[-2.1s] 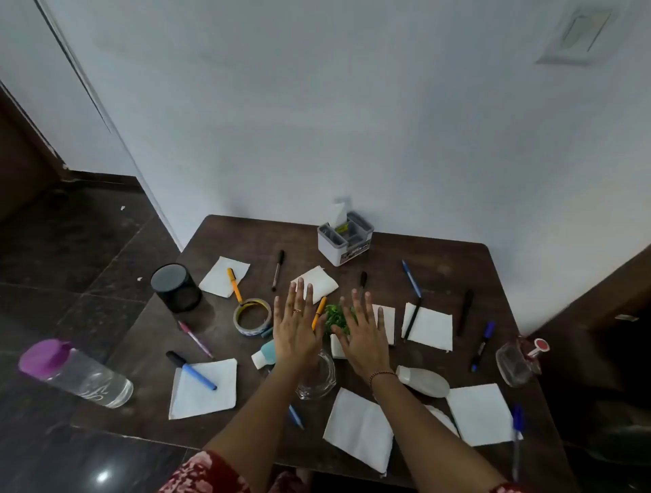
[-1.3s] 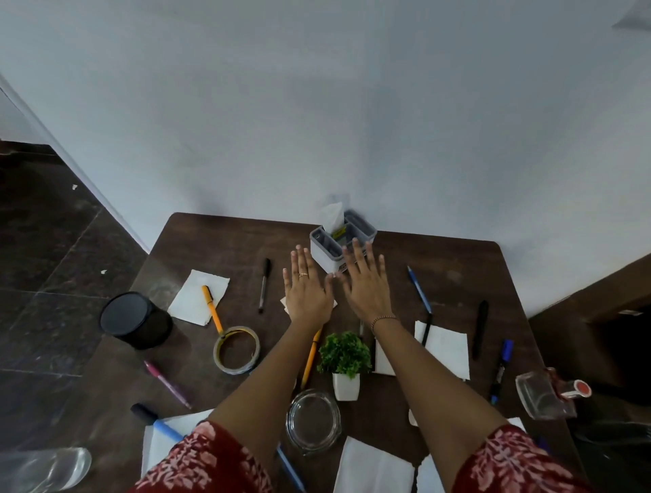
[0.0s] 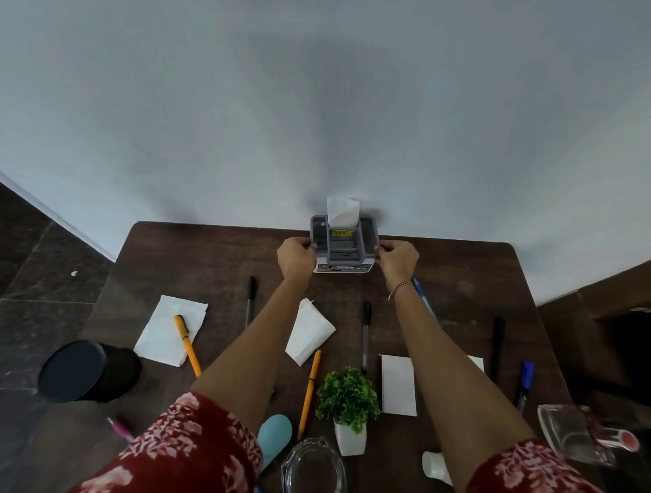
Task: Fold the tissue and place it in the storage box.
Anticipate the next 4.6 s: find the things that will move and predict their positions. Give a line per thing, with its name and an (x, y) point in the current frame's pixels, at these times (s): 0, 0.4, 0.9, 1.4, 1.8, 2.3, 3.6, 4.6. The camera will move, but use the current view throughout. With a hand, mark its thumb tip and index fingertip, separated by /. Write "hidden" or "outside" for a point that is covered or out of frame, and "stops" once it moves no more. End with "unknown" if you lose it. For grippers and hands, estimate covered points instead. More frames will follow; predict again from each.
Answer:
white tissue: (308, 331) (308, 331) (305, 332) (311, 321) (328, 324) (338, 334) (350, 287) (323, 224)
left hand: (310, 245)/(307, 240) (295, 300)/(286, 296) (293, 319)/(286, 308) (300, 312)/(293, 308) (319, 328)/(311, 321) (326, 348)/(321, 329) (310, 287)/(311, 279) (302, 209)/(326, 231)
right hand: (375, 248)/(378, 245) (331, 298)/(336, 293) (312, 324)/(320, 304) (317, 311)/(324, 308) (335, 319)/(350, 300) (350, 342)/(354, 314) (347, 289)/(351, 279) (327, 202)/(311, 221)

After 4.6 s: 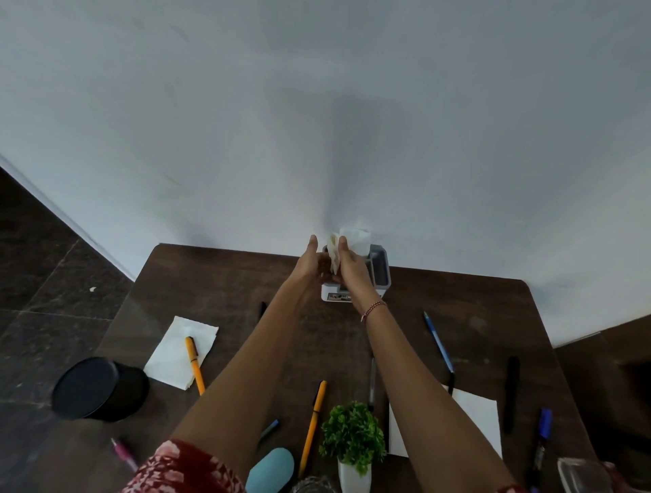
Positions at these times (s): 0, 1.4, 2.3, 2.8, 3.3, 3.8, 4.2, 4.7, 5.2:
white tissue: (478, 419) (478, 419) (469, 418) (465, 417) (465, 415) (483, 406) (454, 397) (396, 384) (364, 366)
left hand: (316, 239)/(338, 261) (344, 305)/(353, 312) (465, 426)/(459, 429) (464, 426)/(459, 429) (467, 427)/(461, 430) (456, 416)/(468, 430) (441, 385)/(428, 386) (390, 385)/(374, 374) (368, 380)/(372, 367)
right hand: (340, 234)/(323, 251) (391, 290)/(366, 302) (491, 434)/(499, 413) (481, 436)/(498, 413) (481, 425)/(489, 420) (482, 415)/(499, 391) (462, 409)/(459, 384) (421, 392)/(438, 363) (373, 374)/(397, 325)

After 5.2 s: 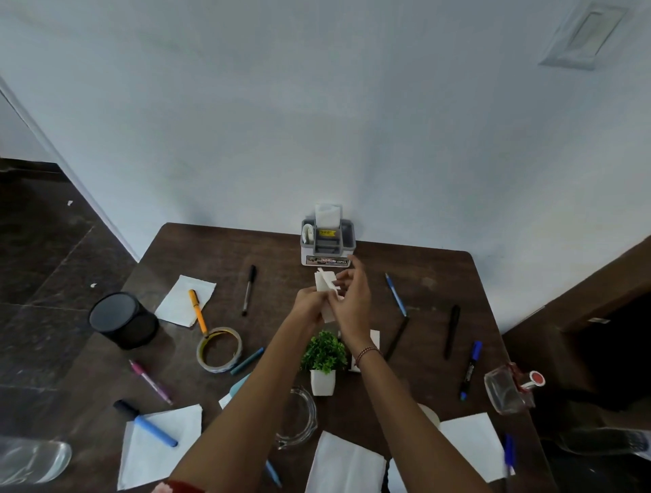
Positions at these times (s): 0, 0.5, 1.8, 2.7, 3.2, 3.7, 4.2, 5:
white tissue: (327, 290) (314, 287) (326, 217) (312, 231) stops
left hand: (331, 302)/(335, 297) (315, 284)/(320, 287) (309, 230)/(298, 228) (306, 224)/(302, 229) (289, 225)/(289, 228) (225, 258)/(227, 253) (170, 287)/(174, 275) (178, 277)/(180, 274)
right hand: (332, 291)/(348, 253) (329, 273)/(328, 262) (335, 213)/(340, 213) (308, 224)/(310, 237) (305, 226)/(310, 233) (253, 243)/(254, 237) (210, 275)/(213, 264) (206, 279)/(208, 273)

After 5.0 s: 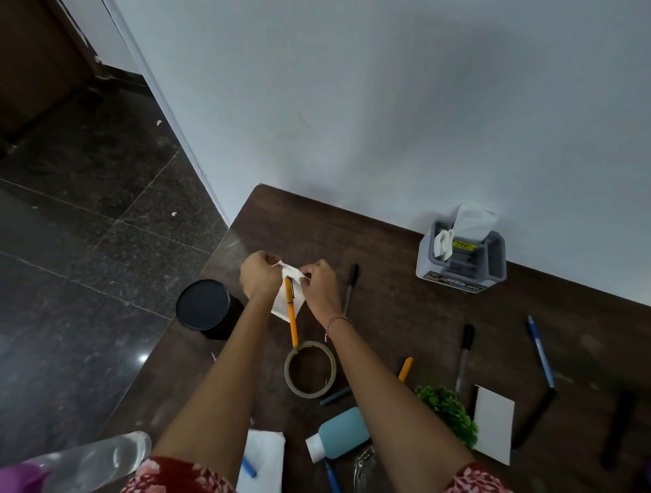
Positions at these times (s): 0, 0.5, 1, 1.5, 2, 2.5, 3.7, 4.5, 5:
white tissue: (289, 291) (311, 277) (361, 300) (430, 340) (462, 346) (487, 300) (471, 261) (466, 266) (466, 264)
left hand: (273, 265)/(274, 260) (303, 269)/(290, 250) (352, 294)/(341, 286) (398, 333)/(410, 326) (443, 333)/(442, 327) (482, 295)/(480, 271) (463, 258)/(470, 241) (461, 259)/(467, 249) (461, 257)/(463, 245)
right hand: (304, 275)/(305, 265) (330, 263)/(327, 256) (372, 289)/(380, 275) (450, 337)/(451, 332) (486, 341)/(481, 336) (491, 304)/(502, 279) (480, 265)/(487, 252) (468, 271)/(471, 258) (474, 264)/(477, 249)

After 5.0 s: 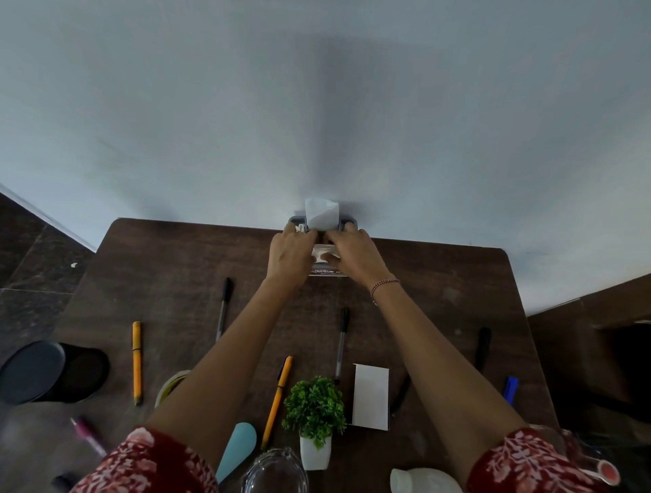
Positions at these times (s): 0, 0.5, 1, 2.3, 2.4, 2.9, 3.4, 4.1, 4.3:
white tissue: outside outside outside outside outside outside (332, 481) (297, 425) (299, 418)
left hand: (312, 248)/(313, 237) (302, 260)/(307, 248) (356, 344)/(351, 326) outside outside outside outside/(291, 481) (259, 466)/(265, 443) (256, 435)/(272, 439)
right hand: (325, 253)/(327, 237) (329, 262)/(332, 245) (379, 341)/(382, 326) outside/(352, 480) outside outside outside (307, 470)/(304, 449) (322, 441)/(302, 458)

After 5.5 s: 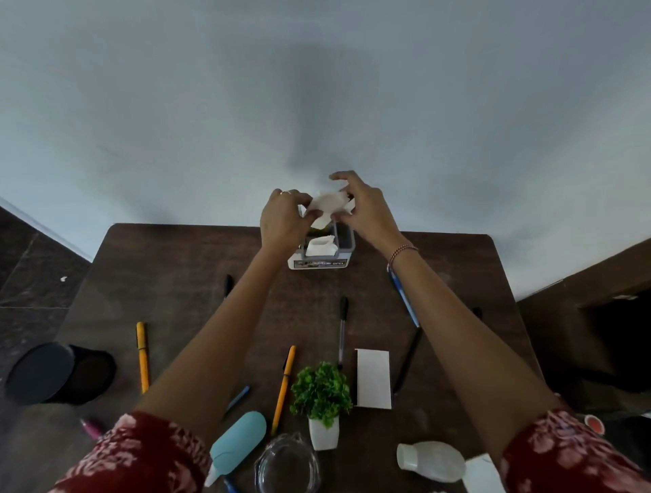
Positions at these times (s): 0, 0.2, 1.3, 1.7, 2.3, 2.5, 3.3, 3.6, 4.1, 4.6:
white tissue: (328, 206) (323, 204) (321, 226) (319, 229) (317, 234) stops
left hand: (319, 206)/(312, 203) (317, 207)/(308, 202) (313, 229)/(304, 224) (312, 229)/(310, 218) (263, 278)/(258, 261) (222, 319)/(220, 302) outside outside outside outside
right hand: (331, 216)/(332, 179) (329, 213)/(328, 189) (333, 230)/(324, 211) (335, 230)/(326, 209) (285, 275)/(280, 257) (243, 317)/(236, 299) (150, 491)/(148, 471) outside/(151, 474) outside/(150, 478) outside/(142, 470)

